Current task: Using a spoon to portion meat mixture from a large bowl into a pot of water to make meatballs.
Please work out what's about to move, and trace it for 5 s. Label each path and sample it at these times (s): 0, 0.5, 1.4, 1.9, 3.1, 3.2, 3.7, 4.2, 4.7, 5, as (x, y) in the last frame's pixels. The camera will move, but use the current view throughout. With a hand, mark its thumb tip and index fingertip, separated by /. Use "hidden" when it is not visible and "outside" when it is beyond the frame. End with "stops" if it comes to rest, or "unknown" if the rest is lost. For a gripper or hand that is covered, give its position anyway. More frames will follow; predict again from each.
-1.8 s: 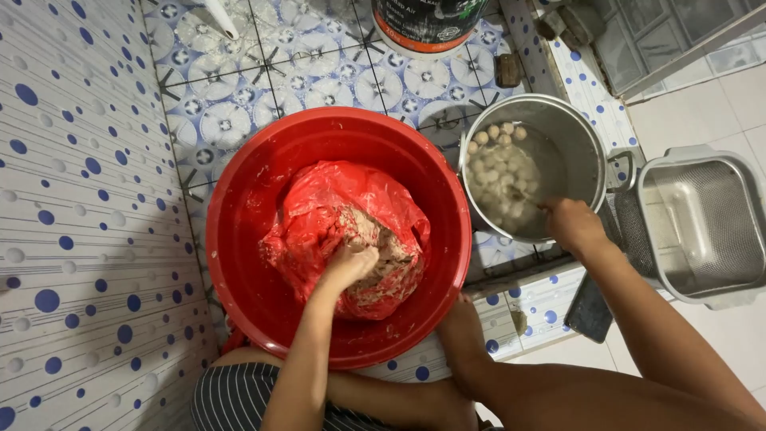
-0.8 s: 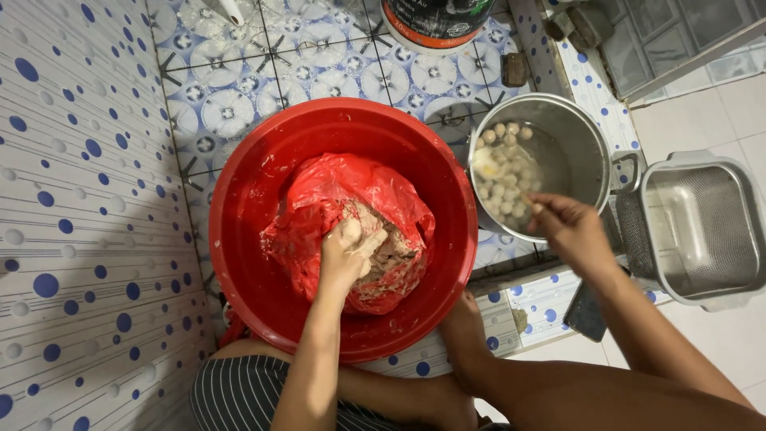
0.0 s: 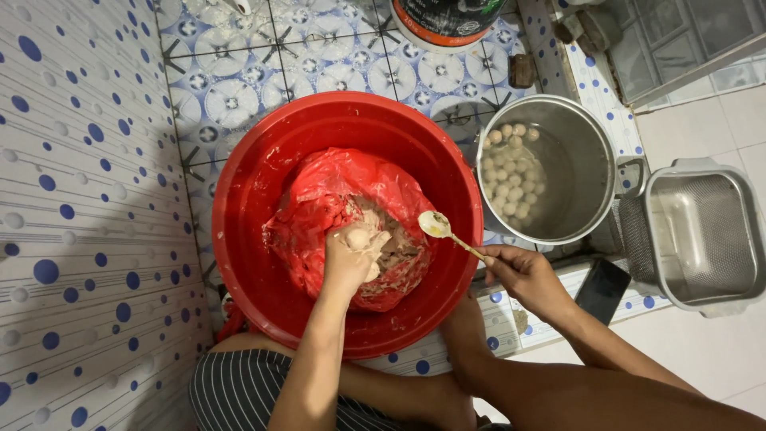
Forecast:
metal spoon: (457, 241) (458, 240) (456, 240) (459, 238) (422, 228) (416, 228) (400, 236) (412, 252) (510, 191) (533, 191)
pale meatball: hidden hidden hidden (364, 230) (368, 236) (369, 237) (370, 240) (384, 245) (491, 175) (515, 189)
left hand: (386, 233)/(374, 242) (392, 232)/(383, 226) (395, 234)/(385, 219) (401, 241)/(379, 242) (406, 238)/(390, 228) (408, 237)/(392, 230) (401, 236)/(395, 235) (395, 254)/(386, 242) (385, 244)/(381, 246) (383, 244)/(379, 249)
right hand: (488, 260)/(473, 252) (488, 260)/(474, 253) (487, 262)/(475, 253) (488, 259)/(476, 250) (459, 252)/(443, 236) (458, 254)/(441, 239) (452, 264)/(435, 249) (449, 268)/(434, 266) (532, 216)/(523, 208) (556, 209)/(548, 201)

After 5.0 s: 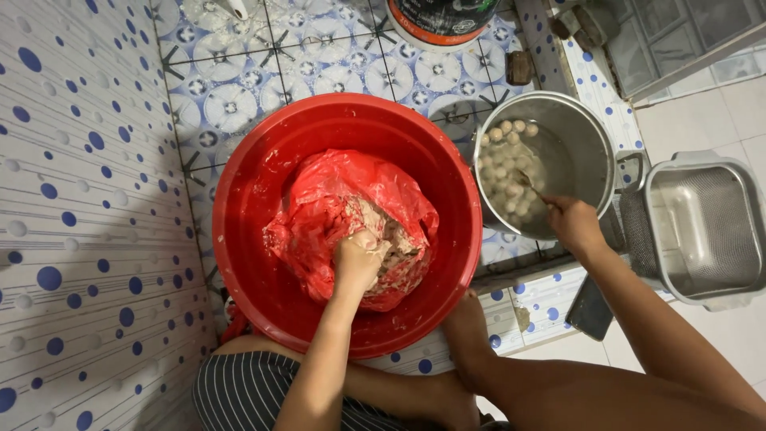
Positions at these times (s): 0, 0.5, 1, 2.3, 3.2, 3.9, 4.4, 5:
metal spoon: (531, 189) (514, 176) (424, 286) (450, 255) stops
pale meatball: hidden hidden hidden (343, 232) (363, 243) (367, 244) (366, 241) (364, 237)
left hand: (382, 245)/(378, 250) (382, 237)/(367, 246) (386, 239)/(389, 217) (376, 236)/(363, 238) (395, 240)/(380, 251) (396, 250)/(387, 242) (386, 237)/(388, 237) (399, 240)/(379, 250)
right hand: (555, 207)/(547, 198) (532, 205)/(529, 189) (451, 289)/(443, 286) (476, 269)/(464, 266) stops

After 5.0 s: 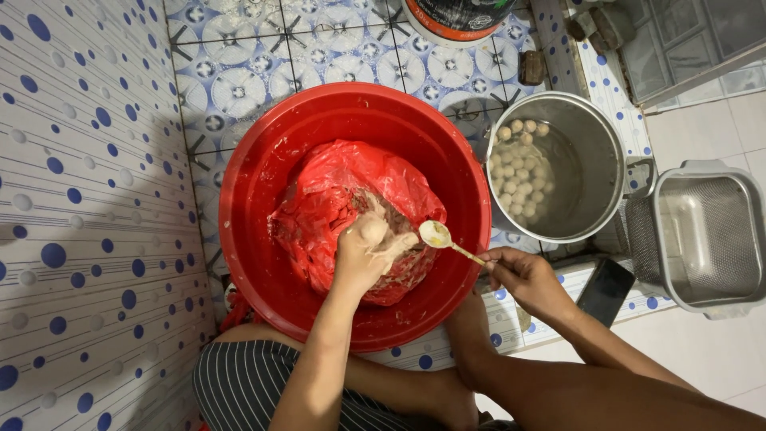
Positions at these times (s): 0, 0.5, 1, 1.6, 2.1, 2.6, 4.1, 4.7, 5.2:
metal spoon: (457, 248) (447, 215) (414, 228) (416, 252) (520, 184) (547, 190) (447, 267) (464, 246) (462, 246)
pale meatball: (373, 229) (380, 236) (381, 237) (388, 243) (499, 167) hidden hidden hidden hidden
pale meatball: hidden hidden hidden hidden hidden hidden hidden (373, 220) (384, 233)
left hand: (409, 233)/(388, 243) (414, 244)/(401, 234) (417, 235)/(405, 232) (401, 251)/(390, 239) (388, 236)/(382, 236) (387, 233)/(381, 241) (382, 219)/(373, 213) (404, 226)/(389, 227) (412, 234)/(407, 226)
right hand: (488, 266)/(476, 261) (481, 237)/(469, 225) (457, 252)/(445, 241) (451, 265)/(441, 269) (546, 211)/(534, 202) (569, 206)/(560, 201) (478, 278)/(469, 279) (497, 266)/(485, 260) (495, 266)/(483, 262)

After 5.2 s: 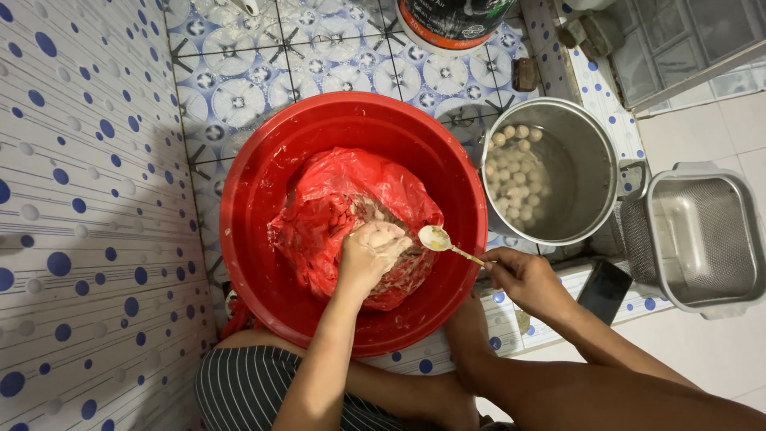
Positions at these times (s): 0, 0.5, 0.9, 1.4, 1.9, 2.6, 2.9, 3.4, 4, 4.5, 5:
metal spoon: (456, 250) (455, 251) (454, 251) (456, 245) (427, 232) (418, 246) (426, 257) (531, 195) (543, 211) (546, 181) (563, 190)
pale meatball: (379, 238) (378, 238) (376, 239) (382, 240) (388, 241) (395, 242) (402, 249) (513, 182) hidden hidden hidden
left hand: (406, 239)/(401, 231) (397, 231)/(392, 239) (405, 244)/(398, 234) (390, 229)/(391, 247) (420, 253)/(401, 238) (412, 251)/(406, 247) (402, 252)/(398, 246) (392, 249)/(386, 251) (386, 252)/(378, 255) (412, 261)/(398, 238) (418, 264)/(399, 236)
right hand: (489, 269)/(477, 265) (487, 269)/(475, 264) (487, 269)/(475, 264) (487, 265)/(477, 260) (460, 251)/(449, 242) (449, 262)/(440, 258) (462, 268)/(455, 270) (556, 215)/(550, 208) (560, 218)/(551, 214) (568, 203)/(566, 204) (586, 211)/(577, 204)

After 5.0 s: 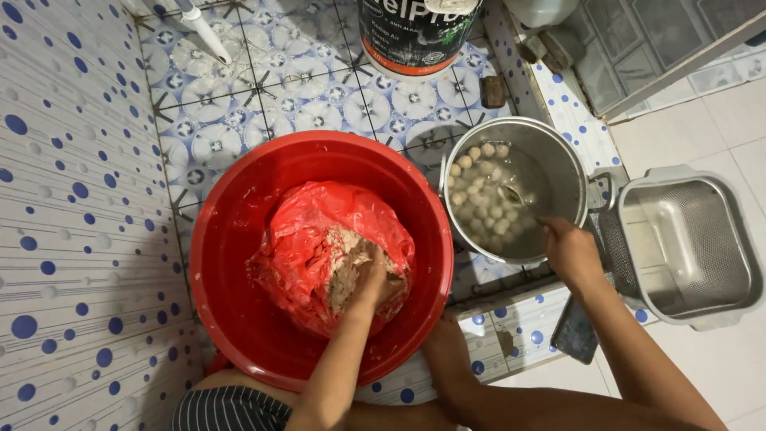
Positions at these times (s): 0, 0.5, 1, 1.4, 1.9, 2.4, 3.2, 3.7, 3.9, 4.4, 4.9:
metal spoon: (524, 208) (517, 207) (509, 206) (472, 222) (424, 282) (423, 288) stops
left hand: (397, 289)/(377, 261) (412, 269)/(399, 258) (376, 281)/(370, 260) (337, 272)/(330, 256) (332, 267)/(322, 251) (344, 271)/(331, 264) (304, 266)/(288, 262) (296, 273)/(324, 285) (315, 271)/(322, 272) (349, 279)/(331, 268) (342, 279)/(336, 267)
right hand: (548, 228)/(541, 221) (539, 233)/(530, 224) (535, 235)/(525, 224) (508, 247)/(496, 236) (457, 299)/(442, 295) (456, 303)/(443, 299) (457, 308)/(444, 300) stops

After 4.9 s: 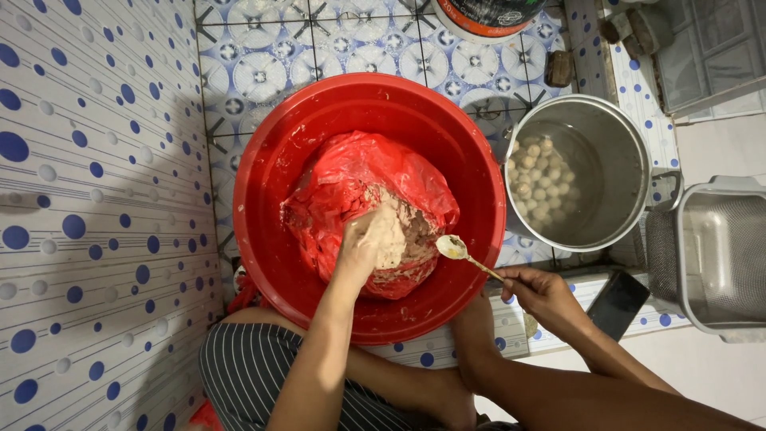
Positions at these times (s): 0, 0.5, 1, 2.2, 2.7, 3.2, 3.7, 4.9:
metal spoon: (475, 262) (476, 262) (477, 263) (484, 233) (440, 217) (433, 224) (452, 235) (579, 188)
pale meatball: (374, 226) (378, 229) hidden hidden (400, 228) (399, 220) (424, 220) hidden
left hand: (400, 235)/(395, 222) (410, 239)/(395, 233) (413, 229)/(406, 222) (432, 234)/(418, 230) (430, 248)/(412, 235) (412, 244)/(409, 230) (417, 232)/(414, 229) (384, 247)/(380, 248)
right hand: (509, 285)/(495, 275) (510, 284)/(496, 274) (511, 284)/(496, 274) (516, 259)/(504, 248) (490, 247)/(474, 234) (474, 251)/(459, 239) (487, 256)/(474, 248) (599, 211)/(590, 204)

